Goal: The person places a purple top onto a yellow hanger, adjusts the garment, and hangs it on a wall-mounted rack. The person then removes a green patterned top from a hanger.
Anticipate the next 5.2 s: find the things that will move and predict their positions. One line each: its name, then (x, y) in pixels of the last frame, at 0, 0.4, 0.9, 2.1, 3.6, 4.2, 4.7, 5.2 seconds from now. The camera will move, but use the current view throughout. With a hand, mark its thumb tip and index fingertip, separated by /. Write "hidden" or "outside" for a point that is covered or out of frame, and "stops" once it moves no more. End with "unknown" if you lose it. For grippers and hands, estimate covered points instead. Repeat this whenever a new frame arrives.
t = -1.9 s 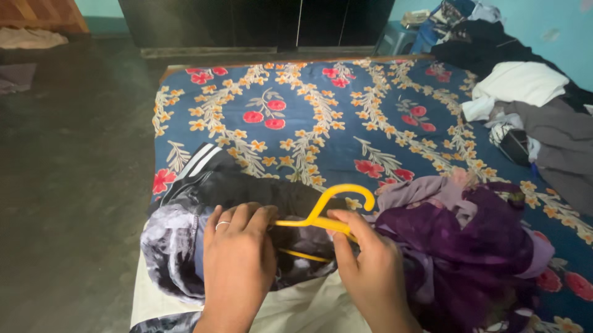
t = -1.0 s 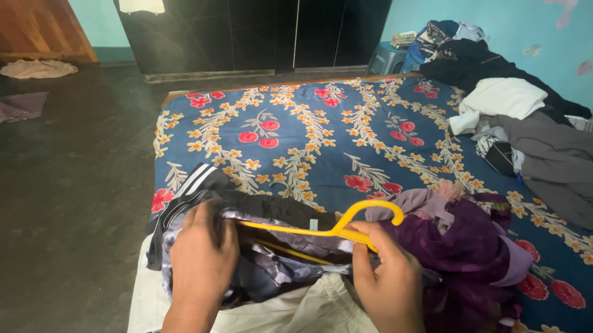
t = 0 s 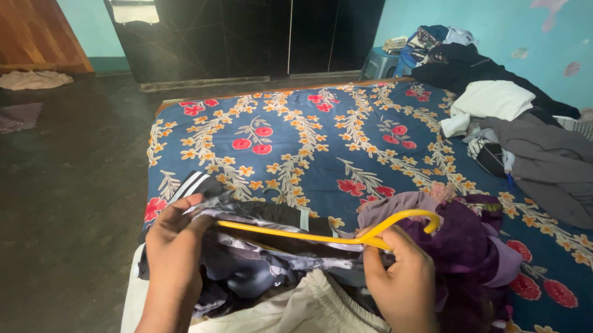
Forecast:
yellow plastic hanger: (361, 242) (359, 240) (355, 236) (303, 192) (284, 175) (297, 171) (284, 155) (326, 182)
black and grey tie-dye garment: (255, 264) (259, 265) (278, 268) (276, 262) (273, 263) (283, 264) (340, 242) (340, 242)
left hand: (206, 216)/(201, 197) (206, 215)/(218, 203) (230, 217)/(245, 207) (165, 174)/(180, 164) (97, 144)/(134, 132) (114, 146)/(154, 131) (87, 156)/(124, 136) (190, 184)/(218, 162)
right hand: (371, 245)/(365, 231) (359, 241)/(357, 230) (361, 238)/(359, 222) (347, 237)/(364, 207) (359, 234)/(365, 234) (374, 233)/(382, 235) (386, 226)/(414, 202) (357, 234)/(383, 185)

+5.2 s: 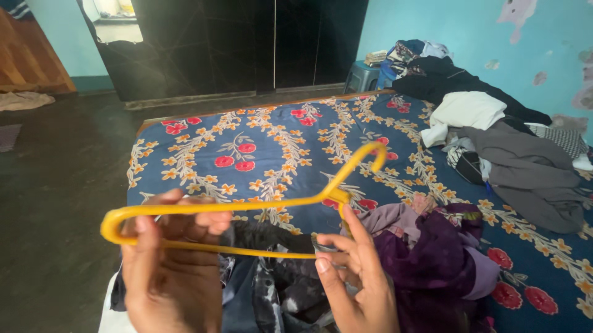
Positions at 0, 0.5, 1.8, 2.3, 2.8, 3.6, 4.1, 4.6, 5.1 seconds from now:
yellow plastic hanger: (287, 209) (336, 227) (316, 233) (347, 218) (390, 219) (439, 216) (432, 218) (434, 219) (438, 229)
left hand: (140, 223)/(172, 197) (331, 312)/(341, 293) (285, 228)/(286, 209) (314, 215)/(314, 204) (364, 219)/(356, 208) (408, 209)/(405, 199) (401, 213)/(397, 200) (414, 211)/(408, 199) (416, 219)/(408, 212)
right hand: (323, 260)/(349, 207) (369, 240)/(345, 219) (350, 261)/(346, 243) (391, 244)/(396, 224) (433, 240)/(442, 221) (480, 241)/(489, 226) (469, 236)/(477, 225) (470, 239)/(476, 228) (473, 244)/(480, 234)

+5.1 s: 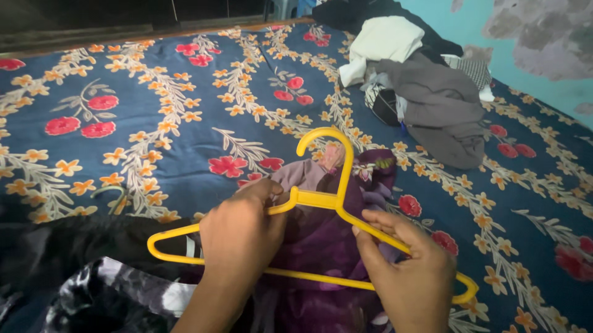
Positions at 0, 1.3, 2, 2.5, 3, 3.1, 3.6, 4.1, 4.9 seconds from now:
yellow plastic hanger: (315, 215) (329, 214) (323, 208) (229, 238) (167, 322) (164, 327) (173, 310) outside outside
light purple top: (296, 178) (283, 184) (304, 186) (236, 194) (245, 223) (243, 223) (244, 215) (241, 223) (152, 220)
left hand: (284, 203)/(274, 192) (308, 210)/(304, 195) (288, 187)/(288, 172) (135, 195)/(114, 168) (119, 309)/(97, 256) (117, 309)/(92, 271) (10, 279)/(80, 186) (108, 300)/(156, 246) unknown
right hand: (360, 232)/(371, 214) (365, 229)/(374, 216) (370, 234)/(382, 209) (313, 269)/(325, 225) (196, 303)/(215, 249) (193, 301)/(215, 250) (214, 292)/(229, 245) outside/(172, 294) outside

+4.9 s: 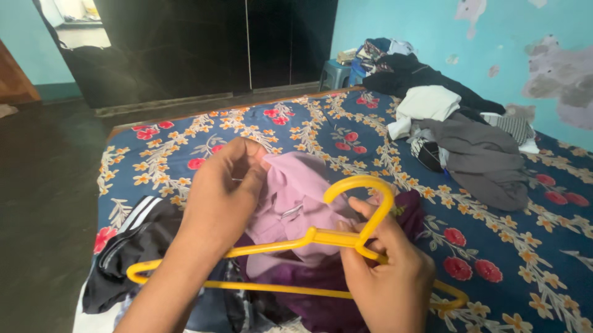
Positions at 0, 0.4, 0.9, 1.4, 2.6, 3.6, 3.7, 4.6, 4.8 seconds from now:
yellow plastic hanger: (326, 246) (268, 272) (285, 276) (300, 281) (418, 264) (449, 262) (458, 254) (429, 265) (418, 256)
light purple top: (292, 208) (256, 274) (260, 300) (272, 314) (235, 301) (249, 290) (251, 295) (271, 300) (272, 301)
left hand: (263, 167)/(266, 167) (265, 218)/(267, 214) (213, 296)/(260, 251) (246, 280)/(267, 274) (192, 208)/(217, 155) (225, 205)/(224, 199) (216, 204)/(214, 185) (243, 213)/(224, 177) (248, 218)/(225, 186)
right hand: (343, 229)/(359, 204) (276, 255)/(303, 199) (294, 256)/(318, 228) (313, 243)/(354, 212) (425, 237)/(444, 221) (465, 238)/(490, 223) (469, 240)/(487, 226) (414, 246)/(441, 257) (416, 241)/(438, 259)

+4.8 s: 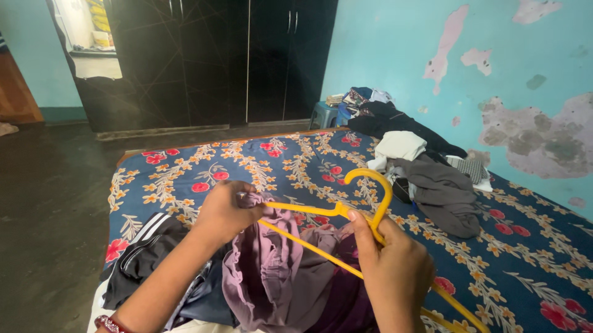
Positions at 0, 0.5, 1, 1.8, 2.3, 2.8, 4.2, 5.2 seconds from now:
yellow plastic hanger: (356, 226) (350, 222) (363, 220) (354, 227) (336, 222) (326, 219) (267, 186) (267, 201)
light purple top: (276, 266) (277, 270) (276, 261) (274, 260) (269, 277) (268, 278) (222, 308) (226, 319)
left hand: (264, 213)/(249, 194) (272, 219)/(273, 195) (258, 232)/(233, 199) (245, 197)/(237, 193) (275, 202)/(273, 205) (268, 221)/(271, 209) (211, 213)/(214, 203) (210, 232)/(211, 219)
right hand: (353, 216)/(367, 229) (349, 215)/(364, 232) (367, 212)/(380, 237) (352, 218)/(366, 216) (332, 212)/(348, 217) (324, 208)/(341, 214) (256, 233)/(264, 232) (260, 262)/(269, 246)

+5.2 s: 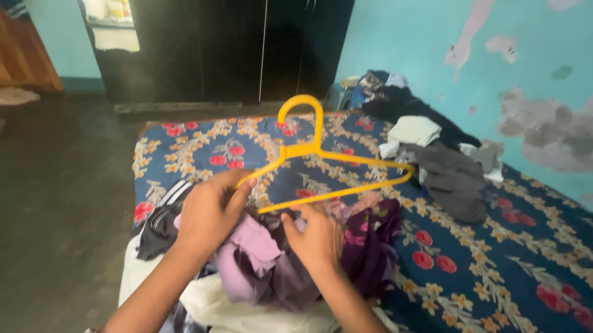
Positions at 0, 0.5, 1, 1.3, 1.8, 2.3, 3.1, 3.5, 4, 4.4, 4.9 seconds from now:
yellow plastic hanger: (300, 161) (301, 171) (296, 176) (292, 174) (296, 174) (292, 175) (290, 173) (292, 172) (290, 174) (280, 173) (275, 194)
light purple top: (259, 259) (257, 268) (260, 267) (273, 261) (287, 252) (295, 249) (297, 243) (296, 241) (294, 244) (291, 245) (291, 253)
left hand: (252, 183)/(250, 174) (253, 193)/(248, 188) (249, 198)/(242, 195) (247, 196)/(241, 196) (244, 205)/(250, 187) (240, 218)/(247, 190) (241, 213)/(251, 171) (288, 189)/(268, 155) (298, 190)/(269, 143) (322, 195)/(317, 160) (334, 191)/(342, 167)
right hand: (287, 217)/(295, 204) (268, 244)/(281, 223) (292, 247)/(294, 249) (324, 216)/(320, 211) (350, 197)/(337, 194) (365, 191)/(349, 187) (366, 184)/(355, 191) (367, 185)/(354, 192) (365, 186)/(350, 191) (358, 187)/(345, 194) (338, 191)/(332, 195)

